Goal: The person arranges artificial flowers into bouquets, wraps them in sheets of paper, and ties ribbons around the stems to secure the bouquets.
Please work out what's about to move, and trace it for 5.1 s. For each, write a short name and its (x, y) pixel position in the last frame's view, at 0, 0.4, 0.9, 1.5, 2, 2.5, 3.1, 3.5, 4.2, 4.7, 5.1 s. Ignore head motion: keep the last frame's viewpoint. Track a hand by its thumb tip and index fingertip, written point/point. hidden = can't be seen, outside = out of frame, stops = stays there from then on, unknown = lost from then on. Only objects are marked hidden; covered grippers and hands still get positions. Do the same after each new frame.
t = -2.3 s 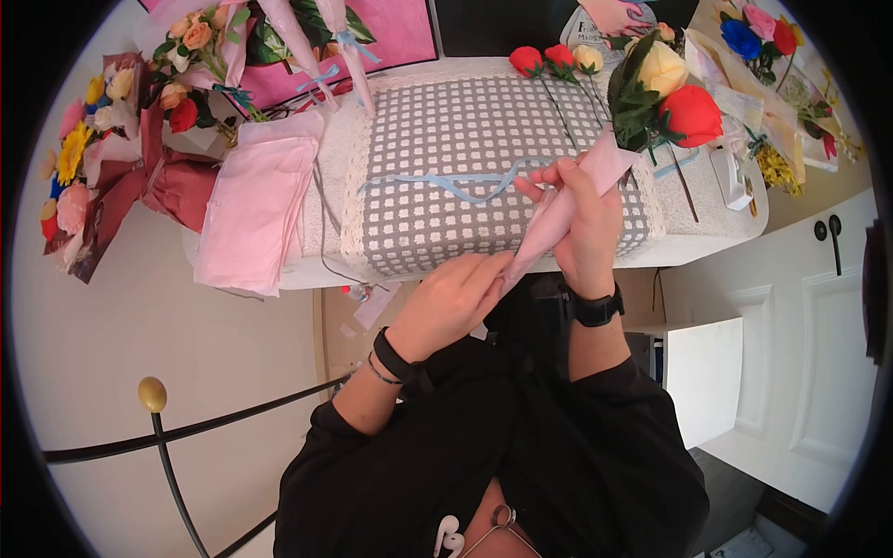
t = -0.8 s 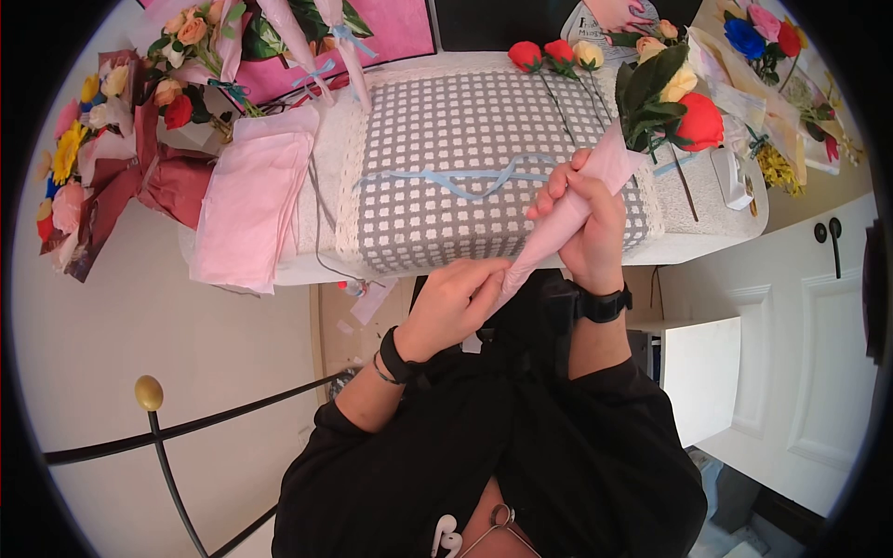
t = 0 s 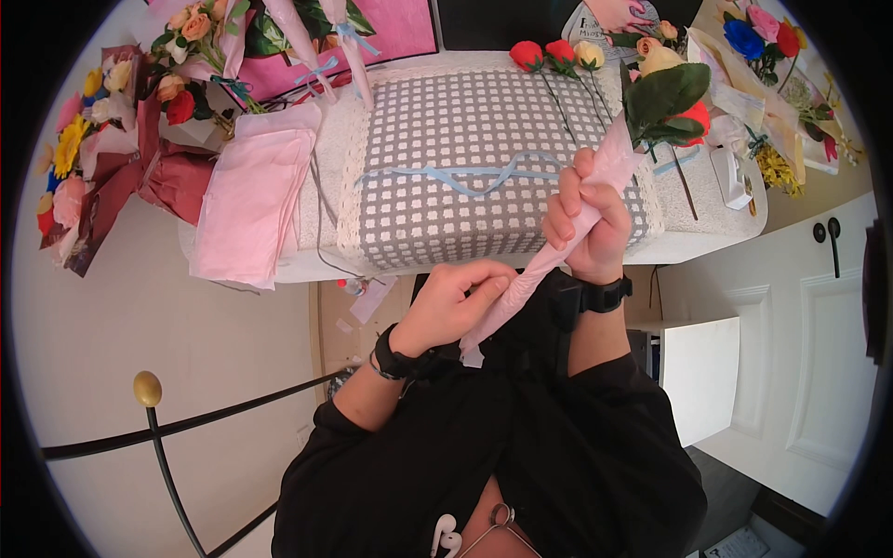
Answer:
pink wrapping paper sheet: (564, 240) (565, 249) (557, 266) (568, 245) (555, 200) (558, 215) (561, 227) (568, 232) stops
red artificial rose: (689, 126) (700, 128) (680, 141) hidden hidden hidden hidden hidden hidden hidden hidden
pale yellow artificial rose: (660, 64) (671, 71) (675, 78) (677, 75) (664, 54) (682, 79) (677, 71) (679, 77) stops
pink artificial rose with leaves: hidden hidden (627, 87) (642, 90) (610, 54) (625, 63) (615, 58) (616, 60) (612, 64) stops
left hand: (500, 281)/(510, 278) (505, 284)/(514, 283) (510, 287)/(522, 289) (512, 292)/(516, 281) (497, 274)/(503, 265) (507, 279)/(509, 264) (518, 282)/(520, 276) (515, 286)/(518, 280) (512, 287)/(514, 283) (512, 281)/(516, 278) (511, 278)/(513, 277)
right hand: (590, 186)/(583, 168) (596, 192)/(592, 173) (602, 202)/(601, 186) (618, 179)/(598, 165) (574, 159)/(567, 146) (575, 159)/(573, 152) (573, 170)/(572, 148) (581, 178)/(577, 148) stops

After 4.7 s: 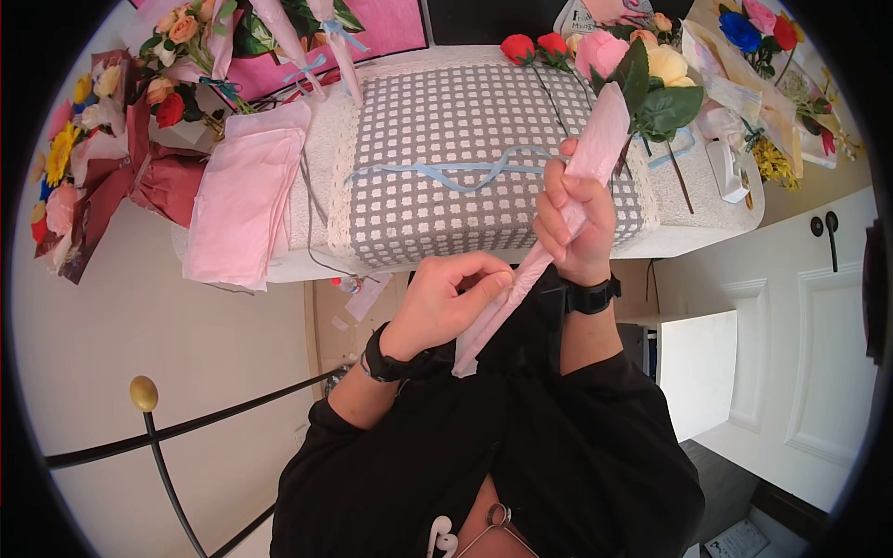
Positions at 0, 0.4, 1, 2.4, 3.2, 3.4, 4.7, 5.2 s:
pink wrapping paper sheet: (561, 232) (561, 232) (554, 215) (560, 210) (547, 219) (540, 210) (463, 174) (444, 159)
red artificial rose: hidden hidden hidden hidden hidden hidden (629, 77) (637, 97)
pale yellow artificial rose: (666, 67) (668, 71) (680, 76) (711, 116) (666, 65) (683, 91) (603, 59) (659, 137)
pink artificial rose with leaves: (601, 59) (604, 62) (624, 67) (661, 95) (598, 50) (620, 59) (647, 114) (620, 103)
left hand: (504, 279)/(508, 276) (502, 276)/(504, 274) (509, 279)/(508, 259) (506, 285)/(504, 245) (510, 249)/(506, 241) (486, 216)/(494, 217) (363, 166)/(386, 168) (341, 122)/(365, 112)
right hand: (573, 179)/(565, 142) (573, 180)/(565, 143) (571, 171)/(569, 138) (594, 162)/(597, 141) (550, 178)/(543, 151) (545, 187)/(529, 163) (544, 139)/(548, 124) (580, 138)/(566, 116)

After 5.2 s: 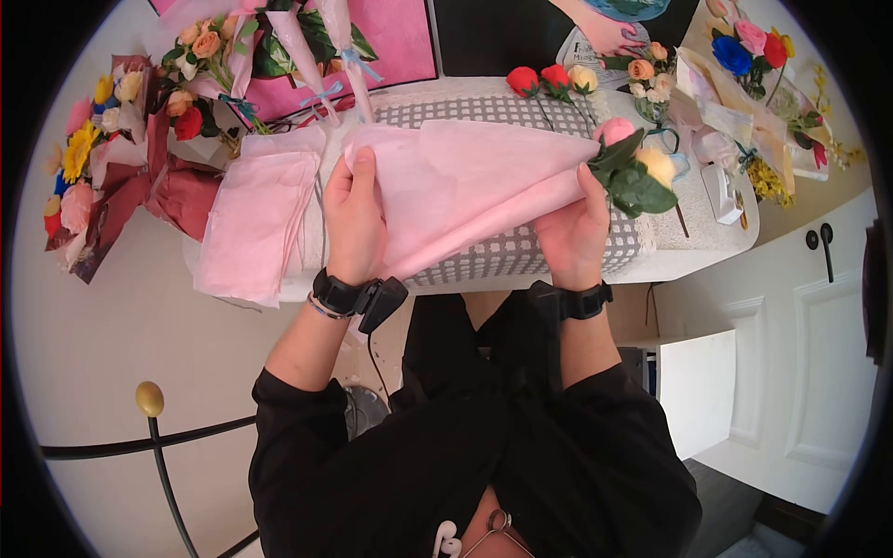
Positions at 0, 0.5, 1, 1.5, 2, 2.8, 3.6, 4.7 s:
pink wrapping paper sheet: (453, 188) (442, 171) (246, 149) (253, 217) stops
red artificial rose: (632, 130) (638, 148) (646, 153) (635, 147) (623, 157) hidden (481, 131) (551, 115)
pale yellow artificial rose: (652, 167) hidden hidden hidden hidden (517, 57) (446, 37) (477, 70)
pink artificial rose with leaves: (615, 137) (662, 167) (671, 186) (655, 180) (643, 195) (481, 75) (416, 68) (445, 86)
left hand: (361, 151)/(383, 143) (303, 155)/(321, 146) (154, 216)/(164, 196) (174, 262)/(160, 266) (525, 313)/(522, 299) (485, 217)/(507, 231) (441, 209)/(459, 233) (449, 202)/(473, 212)
right hand: (579, 170)/(566, 149) (605, 174)/(597, 164) (624, 188)/(620, 177) (595, 194)/(594, 185) (568, 214)/(567, 209) (500, 221)/(490, 218) (518, 211)/(523, 224) (628, 184)/(631, 184)

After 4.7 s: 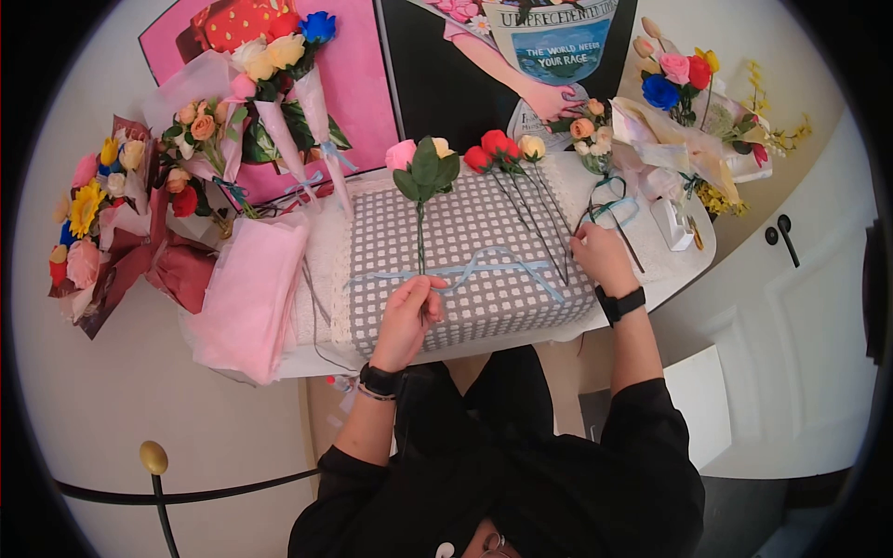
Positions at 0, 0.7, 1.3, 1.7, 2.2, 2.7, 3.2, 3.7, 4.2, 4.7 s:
red artificial rose: (507, 193) (507, 193) (507, 193) (507, 193) (526, 169) (540, 172) (537, 182) stops
pale yellow artificial rose: (435, 160) (407, 149) (386, 150) (389, 150) (399, 152) (403, 151) (409, 153) (402, 153) (400, 158) (436, 137)
pink artificial rose with leaves: (410, 177) (381, 174) (368, 180) (370, 180) (378, 180) (380, 181) (383, 182) (377, 182) (379, 185) (409, 167)
pale yellow artificial rose: (544, 179) (537, 147) (441, 204) (441, 208) (441, 208) (441, 208) (441, 208) (441, 208) (497, 179) (501, 184)
red artificial rose: (512, 173) (512, 173) (512, 173) (512, 173) (520, 154) (549, 169) stops
red artificial rose: (526, 174) (526, 174) (526, 174) (526, 174) (539, 163) (562, 162) stops
right hand: (577, 238)/(581, 237) (557, 223)/(566, 225) (494, 239)/(503, 239) (525, 215)/(537, 210) (544, 213)/(546, 213) (559, 200)/(567, 203) (557, 215)/(562, 216) (465, 243)/(475, 241) (507, 217)/(515, 216) (427, 258)/(438, 271)

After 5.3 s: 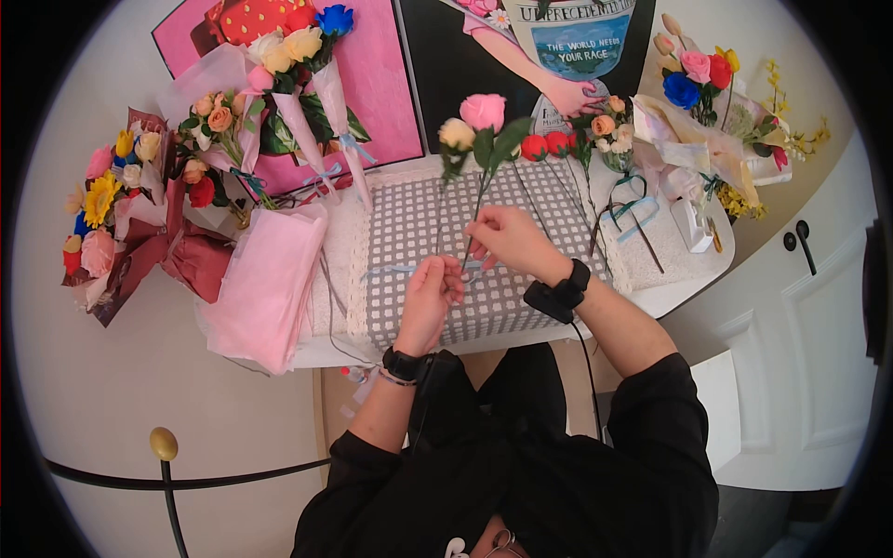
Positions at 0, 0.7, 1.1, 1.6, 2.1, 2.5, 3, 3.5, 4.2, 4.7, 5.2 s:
pale yellow artificial rose: (451, 163) (489, 167) (499, 179) stops
pink artificial rose with leaves: (484, 155) (569, 134) (505, 157) (462, 175) stops
light blue ribbon: (472, 271) (472, 271) (472, 271) (474, 271) (492, 270) (565, 283) (692, 199) (630, 198) stops
red, yellow and blue rose bouquet in pink paper: (331, 99) (331, 99) (331, 99) (331, 99) (331, 99) (331, 99) (331, 99) (331, 99) (365, 107) (427, 195) (390, 202)
light blue ribbon: (347, 142) (347, 142) (347, 142) (347, 142) (347, 142) (347, 142) (347, 142) (347, 142) (379, 180) (447, 275) (466, 297)
left hand: (436, 258)/(455, 259) (507, 209)/(505, 218) (505, 262)/(501, 243) (472, 266)/(477, 260) (477, 271)/(481, 267) (516, 286)/(520, 279) (537, 295)/(540, 276) (376, 194)/(360, 174) (390, 187)/(392, 174) (448, 285)/(449, 252) (414, 282)/(411, 254)
right hand: (469, 227)/(473, 238) (550, 198)/(554, 213) (532, 219)/(536, 229) (498, 244)/(499, 239) (522, 272)/(523, 261) (583, 277)/(578, 275) (726, 156)/(723, 172) (593, 241)/(589, 231) (516, 262)/(511, 258) (466, 302)/(477, 306) (575, 343)/(583, 358)

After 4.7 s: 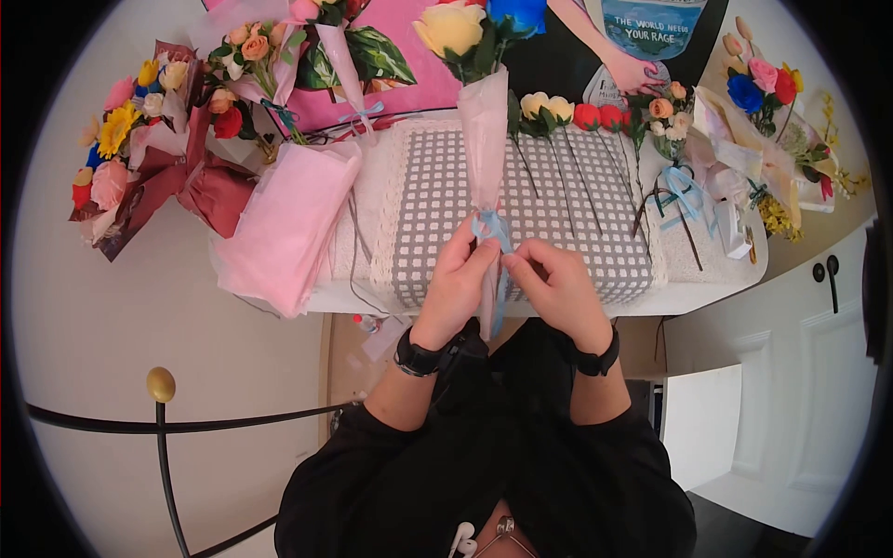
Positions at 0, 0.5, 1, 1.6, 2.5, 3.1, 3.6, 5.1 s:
red, yellow and blue rose bouquet in pink paper: (484, 139) (442, 141) (580, 185) (614, 256) (762, 395) (607, 244) (447, 221) (496, 215)
light blue ribbon: (491, 230) (506, 256) (521, 263) (410, 254) (714, 205) (692, 211) stops
left hand: (491, 241)/(496, 205) (455, 232)/(455, 202) (521, 270)/(514, 239) (335, 234)/(353, 233) (721, 177)/(722, 164) (596, 265)/(597, 244) (468, 227)/(458, 203) (518, 257)/(508, 219)
right hand: (509, 261)/(519, 268) (617, 325)/(620, 343) (553, 230)/(558, 194) (594, 255)/(592, 241) (727, 381)/(730, 376) (557, 289)/(551, 283) (460, 286)/(462, 263) (479, 316)/(473, 314)

